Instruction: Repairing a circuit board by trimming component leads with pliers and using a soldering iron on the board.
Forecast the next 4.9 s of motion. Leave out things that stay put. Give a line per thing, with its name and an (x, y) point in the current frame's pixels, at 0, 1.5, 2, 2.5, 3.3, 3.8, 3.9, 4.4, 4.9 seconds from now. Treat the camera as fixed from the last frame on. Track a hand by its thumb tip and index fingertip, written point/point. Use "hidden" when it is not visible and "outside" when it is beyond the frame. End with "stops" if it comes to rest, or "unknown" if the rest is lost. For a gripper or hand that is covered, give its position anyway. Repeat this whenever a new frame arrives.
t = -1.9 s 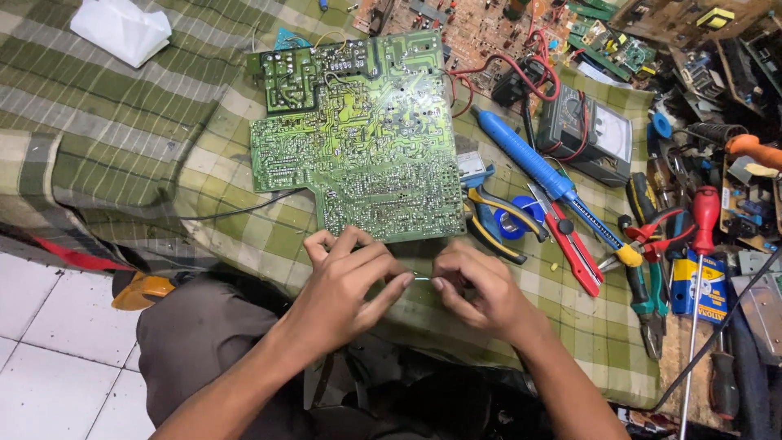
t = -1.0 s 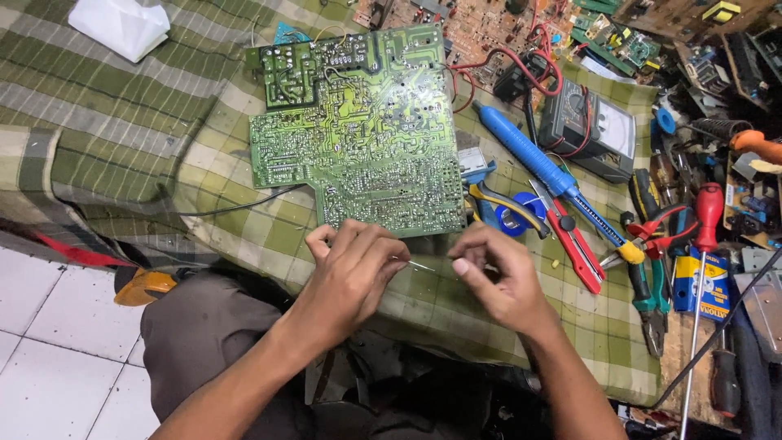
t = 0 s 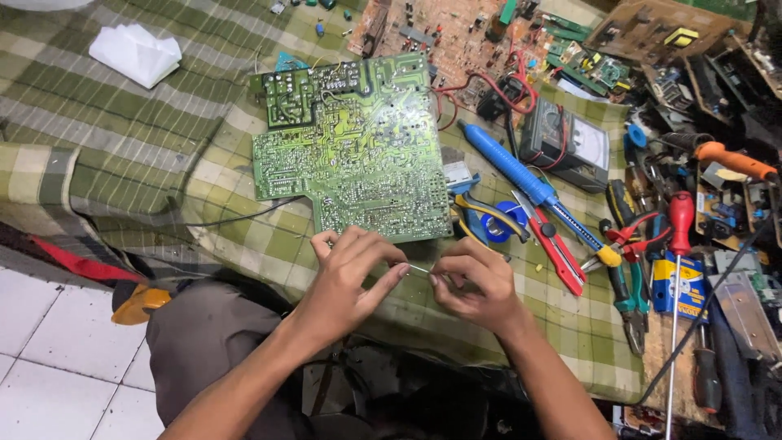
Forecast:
orange-handled soldering iron: (712, 152) hidden (488, 312) (451, 303) (445, 299) stops
left hand: (406, 268)/(405, 261) (398, 205)/(392, 196) (393, 204)/(386, 196) (392, 204)/(386, 188) stops
right hand: (433, 269)/(435, 270) (777, 239)/outside (507, 349)/(529, 352) (471, 336)/(485, 341) (463, 337)/(474, 340) stops

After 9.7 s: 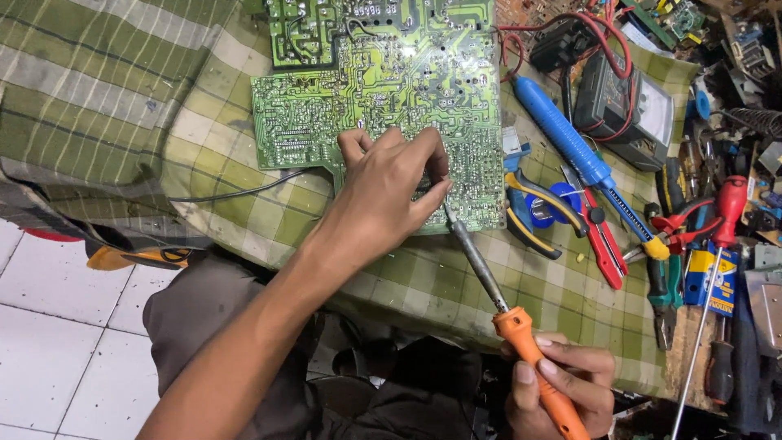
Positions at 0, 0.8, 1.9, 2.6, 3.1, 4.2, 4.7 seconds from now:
orange-handled soldering iron: (513, 325) (517, 327) (517, 325) (604, 329) (640, 315) stops
right hand: (527, 366)/(546, 374) (529, 366)/(550, 375) (529, 365)/(550, 373) (626, 371)/(641, 373) (659, 354)/(665, 363) stops

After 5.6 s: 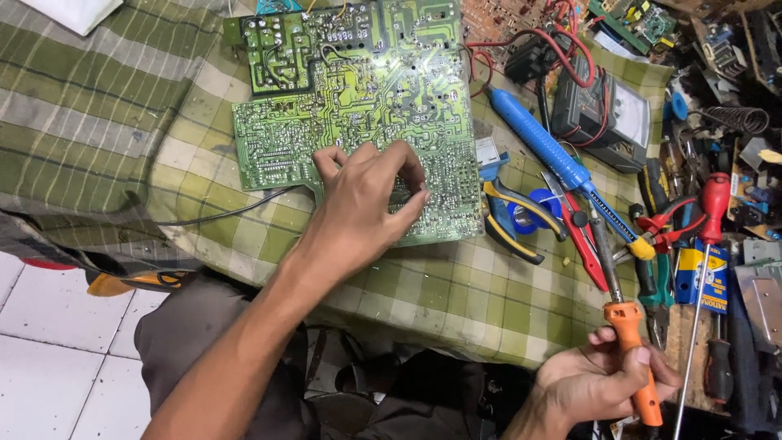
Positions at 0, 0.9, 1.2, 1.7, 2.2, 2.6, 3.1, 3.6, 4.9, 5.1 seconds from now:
orange-handled soldering iron: (624, 318) (625, 321) (633, 322) outside outside outside (772, 133) stops
yellow and black cutting pliers: (512, 215) (512, 215) (512, 215) (512, 215) (512, 215) (512, 215) (512, 215) (568, 162) (501, 219) (498, 219)
left hand: (427, 199)/(418, 178) (428, 206)/(422, 193) (438, 205)/(430, 196) (444, 215)/(438, 197) (447, 217)/(435, 198) (454, 217)/(450, 203) (451, 210)/(460, 203) (436, 205)/(442, 195) (440, 210)/(438, 194) (441, 210)/(440, 194)
right hand: (643, 354)/(650, 360) (649, 358)/(654, 367) (659, 361)/(663, 369) outside outside outside (566, 227)/(589, 185) (573, 196)/(583, 160) (508, 236)/(529, 241) (507, 236)/(530, 240)

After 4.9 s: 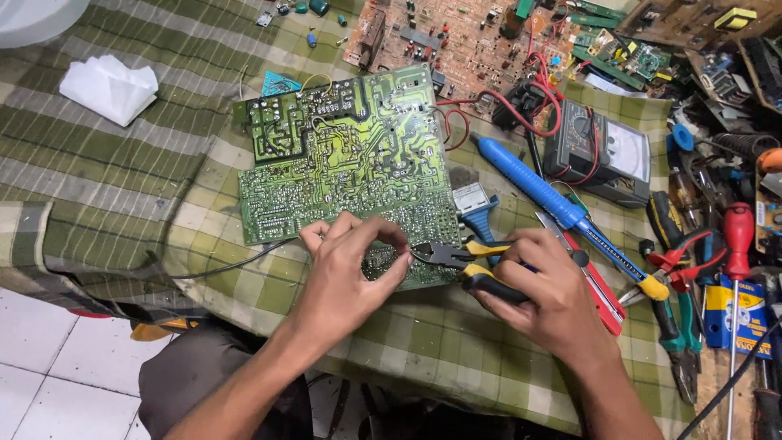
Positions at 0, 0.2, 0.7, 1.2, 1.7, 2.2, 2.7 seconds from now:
yellow and black cutting pliers: (479, 264) (476, 264) (478, 267) (481, 272) (509, 258) (523, 244) (510, 257)
left hand: (405, 259)/(402, 245) (406, 259)/(404, 245) (409, 259)/(416, 247) (412, 264)/(420, 248) (416, 272)/(419, 259) (405, 264)/(412, 253) (406, 266)/(403, 251)
right hand: (477, 282)/(500, 286) (476, 281)/(501, 285) (478, 286)/(501, 286) (474, 293)/(495, 255) (506, 272)/(517, 246) (526, 263)/(542, 275) (512, 273)/(535, 289)

